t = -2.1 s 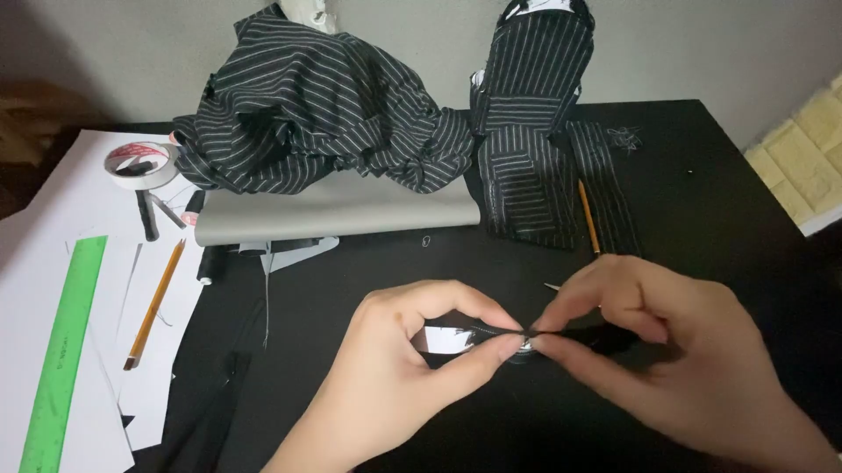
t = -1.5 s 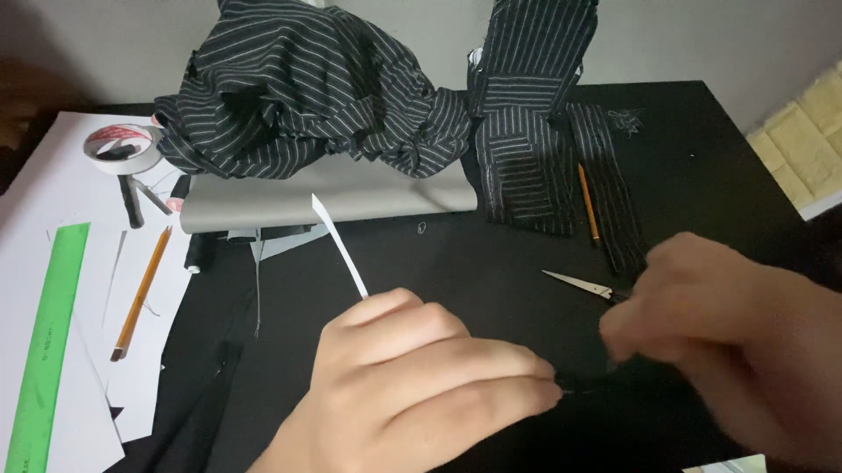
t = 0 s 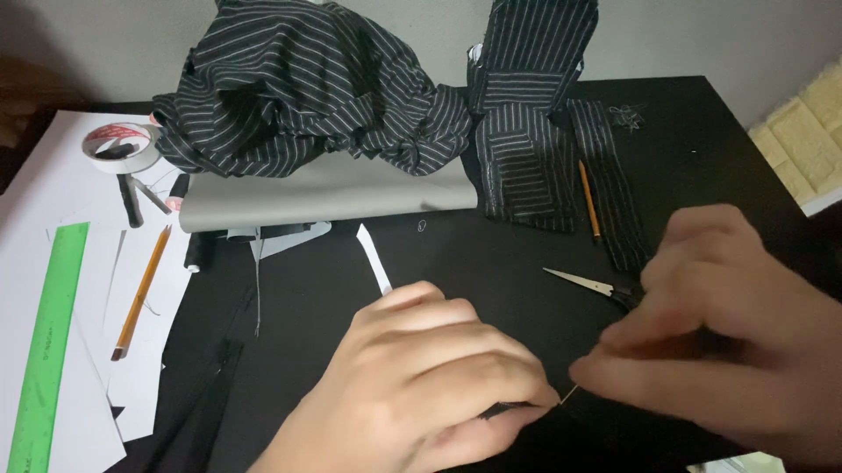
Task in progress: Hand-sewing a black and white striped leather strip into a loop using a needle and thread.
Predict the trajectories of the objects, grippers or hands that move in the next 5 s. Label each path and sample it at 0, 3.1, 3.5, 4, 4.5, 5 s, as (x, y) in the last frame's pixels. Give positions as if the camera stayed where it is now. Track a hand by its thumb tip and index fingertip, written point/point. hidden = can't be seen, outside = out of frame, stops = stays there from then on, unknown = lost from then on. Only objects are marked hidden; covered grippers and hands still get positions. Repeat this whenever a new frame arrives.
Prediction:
black and white strip: (510, 407) (489, 317) (479, 319) (492, 307) (487, 306) (494, 319)
left hand: (546, 399)/(546, 398) (485, 313)/(486, 308) (496, 313)/(491, 309) (492, 305)/(490, 304) (481, 299)/(478, 304) (490, 315)/(492, 307)
right hand: (593, 398)/(598, 354) (552, 316)/(552, 249) (518, 313)/(595, 321) (537, 304)/(593, 291) (603, 313)/(582, 254) (546, 348)/(537, 325)

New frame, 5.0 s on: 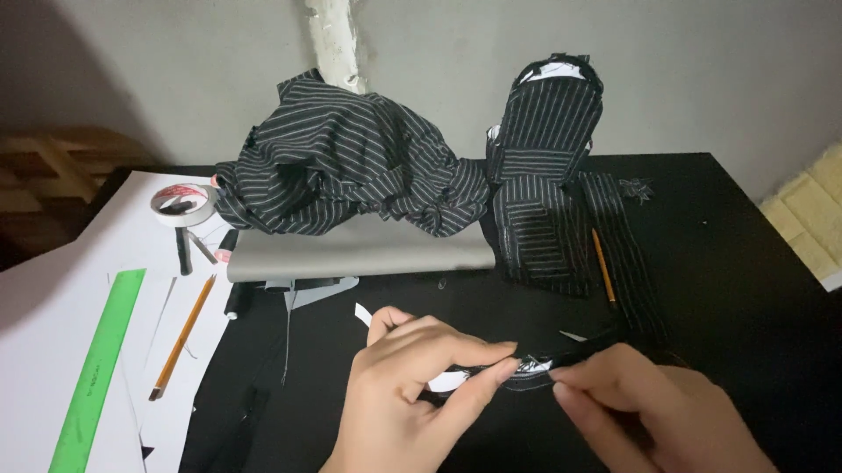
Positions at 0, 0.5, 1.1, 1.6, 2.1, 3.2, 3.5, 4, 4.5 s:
black and white strip: (516, 368) (515, 368) (530, 351) (537, 357) (508, 361) (519, 342) (518, 328) (519, 334) (531, 343)
sewing needle with thread: hidden (541, 369) (542, 367) (544, 365) hidden (528, 342) (528, 350) (527, 363) (528, 364)
left hand: (512, 364)/(514, 358) (513, 361)/(507, 365) (509, 351)/(516, 358) (512, 358)/(525, 364) (501, 355)/(497, 359) (496, 347)/(504, 346) (501, 342)/(506, 345) (492, 337)/(505, 337) (504, 352)/(517, 357)
right hand: (564, 404)/(555, 381) (553, 398)/(552, 400) (547, 383)/(528, 376) (557, 382)/(554, 380) (572, 419)/(549, 394) (539, 372)/(525, 370) (533, 364)/(517, 358) (539, 369)/(522, 382) (529, 379)/(528, 423)

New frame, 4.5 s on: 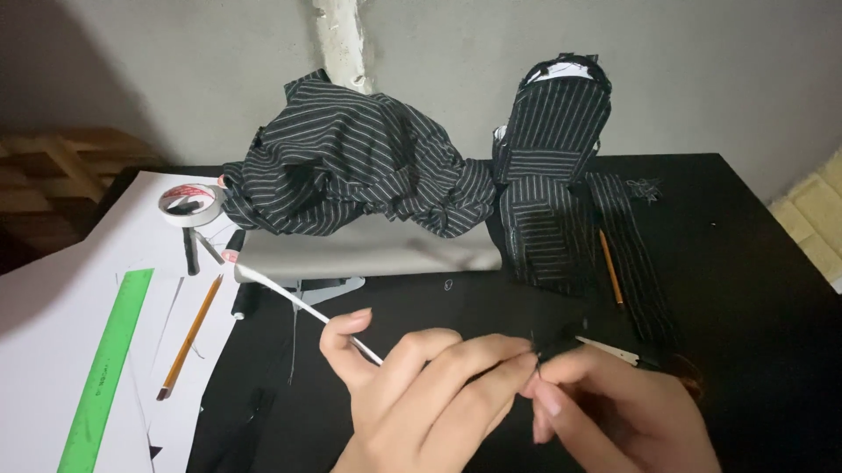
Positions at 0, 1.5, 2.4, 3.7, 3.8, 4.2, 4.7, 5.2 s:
black and white strip: (542, 349) (427, 346) (552, 434) (540, 412) (543, 411) (540, 387) (565, 381) (615, 347)
sewing needle with thread: (538, 371) hidden (583, 320) hidden hidden hidden hidden hidden
left hand: (516, 360)/(528, 364) (540, 367)/(539, 389) (574, 404)/(573, 425) (542, 404)/(523, 410) (544, 405)/(527, 411) (551, 388)/(543, 383) (531, 420)/(498, 410) (589, 427)/(512, 411)
right hand: (539, 386)/(538, 430) (557, 353)/(554, 355) (578, 292)/(576, 295) unknown

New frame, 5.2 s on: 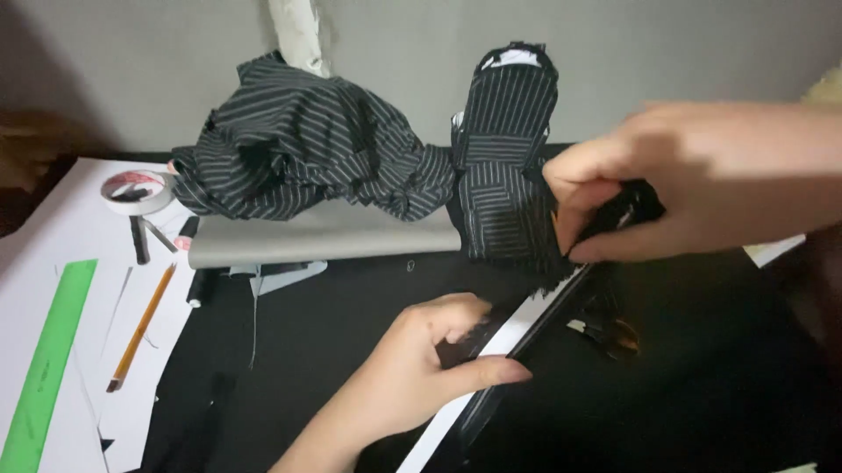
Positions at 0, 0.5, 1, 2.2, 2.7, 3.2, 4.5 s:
black and white strip: (547, 297) (570, 225) (607, 230) (609, 278) (604, 275) (604, 275) (547, 292)
left hand: (526, 370)/(458, 362) (500, 352)/(515, 336) (437, 431)/(439, 394) (608, 292)/(615, 307) (607, 260)/(628, 335) (602, 281)/(616, 321) (545, 308)/(538, 286)
right hand: (584, 259)/(628, 213) (609, 165)/(662, 123) (643, 178)/(712, 137) (601, 229)/(662, 195) (609, 217)/(660, 194) (593, 232)/(668, 197) (565, 293)/(641, 260)

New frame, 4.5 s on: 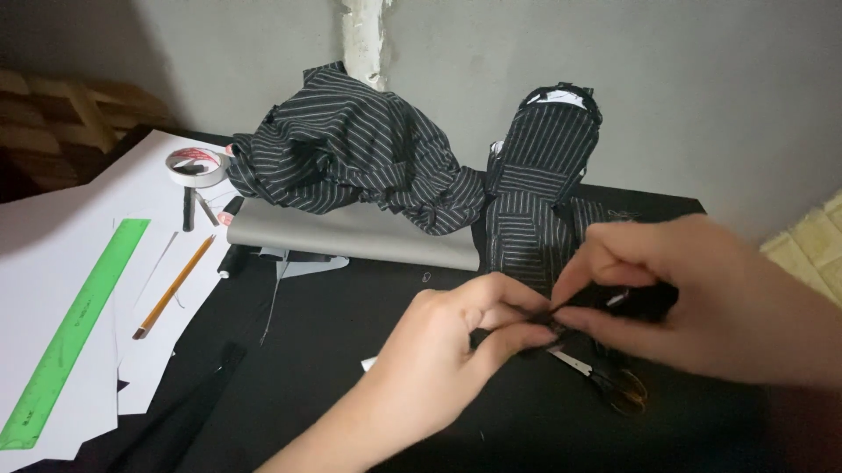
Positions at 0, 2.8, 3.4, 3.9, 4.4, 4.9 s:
black and white strip: (550, 319) (527, 343) (531, 332) (532, 342) (548, 342) (540, 336)
left hand: (545, 332)/(541, 311) (530, 345)/(528, 343) (531, 327)/(528, 325) (516, 340)/(524, 335) (534, 335)/(537, 334) (550, 327)/(543, 319)
right hand: (569, 324)/(646, 304) (576, 390)/(579, 331) (564, 333)/(648, 354) unknown

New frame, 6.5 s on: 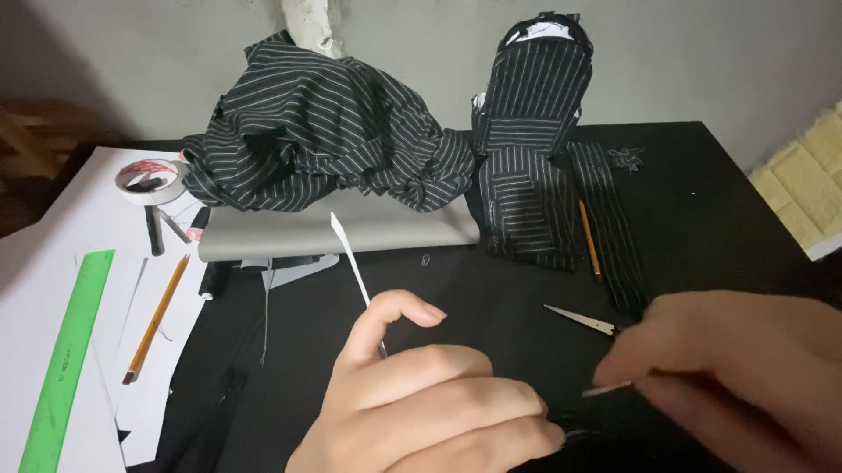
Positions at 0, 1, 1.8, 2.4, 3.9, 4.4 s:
black and white strip: (566, 436) (573, 454) (547, 429) (546, 406) (596, 407) (594, 414)
sewing needle with thread: hidden (590, 430) (573, 457) (574, 406) (637, 428) hidden
left hand: (525, 410)/(554, 434) (544, 416)/(547, 449) (590, 432)/(571, 428) (573, 397)/(557, 403) (552, 405)/(594, 432) (543, 405)/(591, 427)

